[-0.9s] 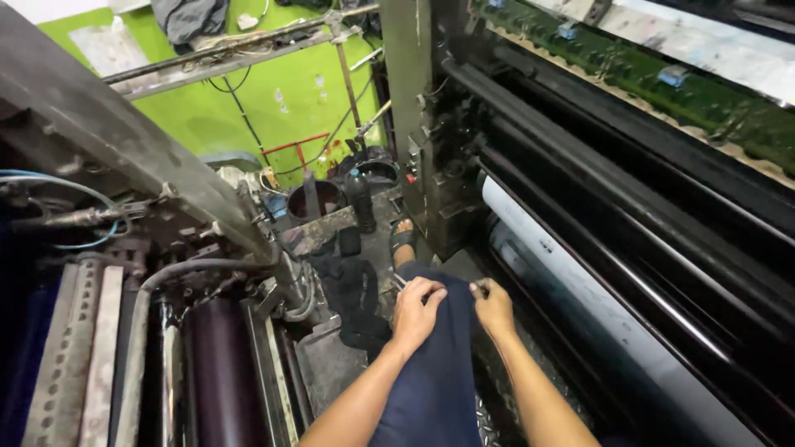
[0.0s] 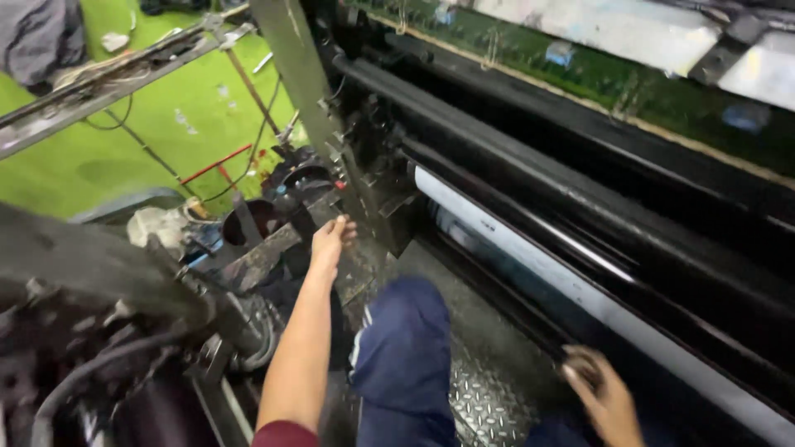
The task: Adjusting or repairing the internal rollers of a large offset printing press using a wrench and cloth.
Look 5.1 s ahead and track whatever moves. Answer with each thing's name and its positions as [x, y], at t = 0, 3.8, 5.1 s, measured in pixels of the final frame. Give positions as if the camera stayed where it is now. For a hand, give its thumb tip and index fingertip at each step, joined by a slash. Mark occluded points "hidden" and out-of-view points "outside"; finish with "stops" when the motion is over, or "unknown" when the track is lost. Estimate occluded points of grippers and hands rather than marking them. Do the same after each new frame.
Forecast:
dark offset ring wrench: [581, 369] hidden outside
left hand: [343, 218]/[352, 220] [435, 400]/[435, 399] [372, 204]/[345, 189]

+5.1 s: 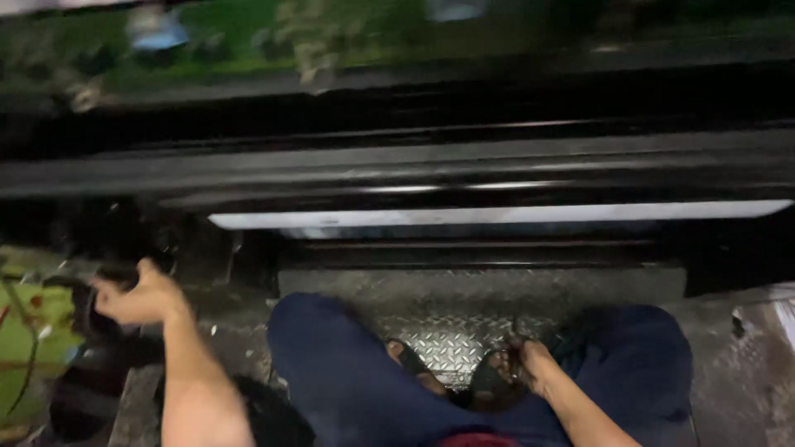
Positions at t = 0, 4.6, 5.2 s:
dark offset ring wrench: [515, 350] [630, 276] [652, 272]
left hand: [146, 265]/[96, 281] [381, 284]/[365, 272] [622, 249]/[638, 248]
right hand: [510, 334]/[504, 345] [626, 288]/[623, 284] [707, 282]/[745, 254]

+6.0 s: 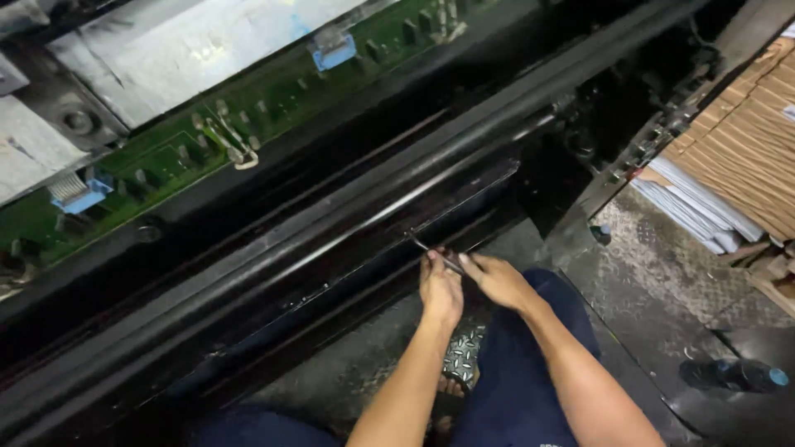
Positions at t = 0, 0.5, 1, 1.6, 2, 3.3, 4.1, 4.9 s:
dark offset ring wrench: [445, 260] [459, 254] [431, 268] [432, 265] [437, 268] [469, 224] [387, 358] [276, 385]
left hand: [430, 251]/[438, 245] [434, 248]/[453, 240] [418, 246]/[436, 263] [423, 255]/[440, 267] [425, 253]/[445, 262] [442, 223]/[447, 224] [322, 336]/[339, 329] [254, 389]/[265, 370]
right hand: [463, 255]/[468, 264] [474, 265]/[490, 263] [438, 297]/[445, 286] [442, 303]/[445, 295] [450, 283]/[442, 290] [489, 187]/[484, 198] [396, 353]/[395, 370] [282, 393]/[280, 412]

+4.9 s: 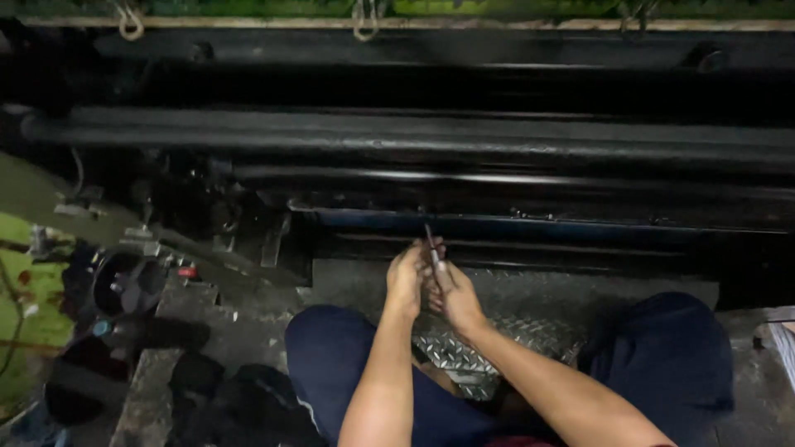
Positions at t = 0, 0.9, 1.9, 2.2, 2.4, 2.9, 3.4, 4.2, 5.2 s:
dark offset ring wrench: [435, 258] [431, 256] [435, 239] [450, 253] [443, 254] [433, 244] [428, 250] [430, 260] [474, 272]
left hand: [415, 250]/[427, 244] [423, 239]/[437, 241] [432, 244]/[432, 238] [405, 241]/[411, 242] [400, 246]/[416, 249] [418, 264]/[438, 268] [410, 252]/[425, 256] [315, 255]/[317, 245] [332, 251]/[348, 241]
right hand: [443, 265]/[431, 277] [426, 257]/[438, 239] [436, 254]/[433, 245] [442, 253]/[453, 267] [433, 243]/[433, 259] [429, 252]/[422, 259] [424, 244]/[427, 258] [427, 245]/[420, 252] [475, 282]/[475, 274]

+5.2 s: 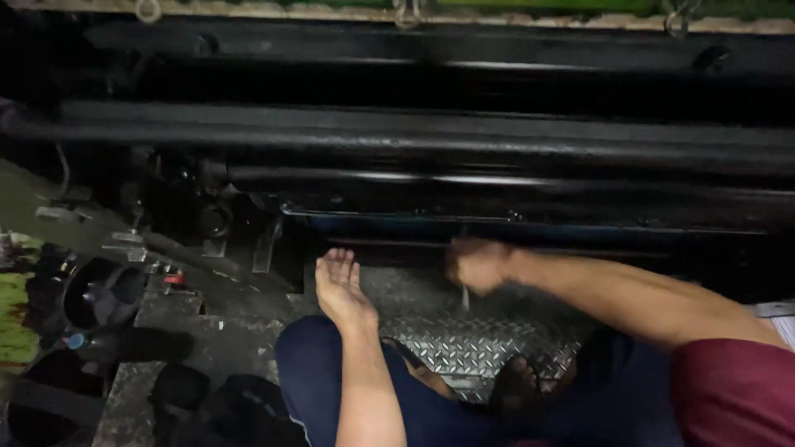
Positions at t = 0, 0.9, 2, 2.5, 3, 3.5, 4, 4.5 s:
dark offset ring wrench: [465, 271] [550, 271] [740, 263] [728, 258] [670, 278] [592, 309] [450, 318] [441, 322]
left hand: [318, 261]/[333, 250] [326, 247]/[343, 241] unknown
right hand: [466, 281]/[466, 273] [554, 276]/[550, 268] [772, 278]/[747, 252] [750, 279]/[743, 254] [685, 279]/[666, 268] [644, 357]/[644, 351] outside [595, 435]/[600, 427]

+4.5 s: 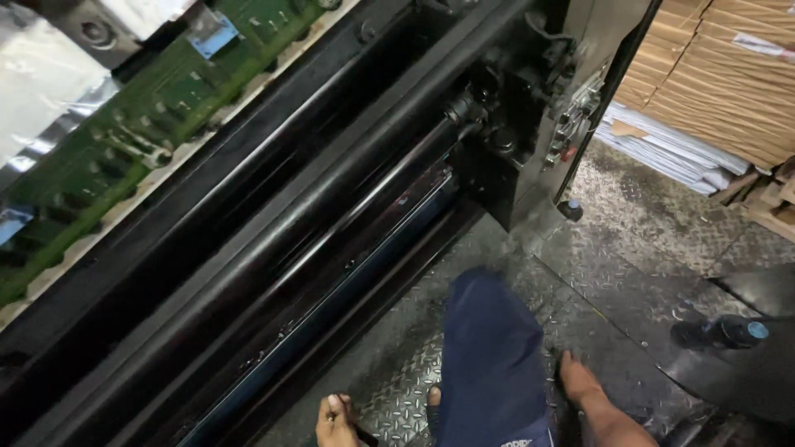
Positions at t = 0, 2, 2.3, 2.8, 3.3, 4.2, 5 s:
dark offset ring wrench: [356, 430] hidden hidden [380, 420] outside outside outside
flat silver spanner: hidden [474, 161] [472, 162] [481, 158] [322, 360] [288, 352] [308, 330]
left hand: [332, 397]/[346, 403] [354, 385]/[365, 394] [358, 379]/[367, 389] [355, 384]/[368, 388] [263, 433]/[285, 433] outside outside
right hand: [565, 364]/[565, 352] [483, 176]/[488, 167] [488, 182]/[487, 164] [498, 178]/[502, 161] [356, 350]/[357, 334] [340, 330]/[342, 312] [336, 313]/[344, 293]

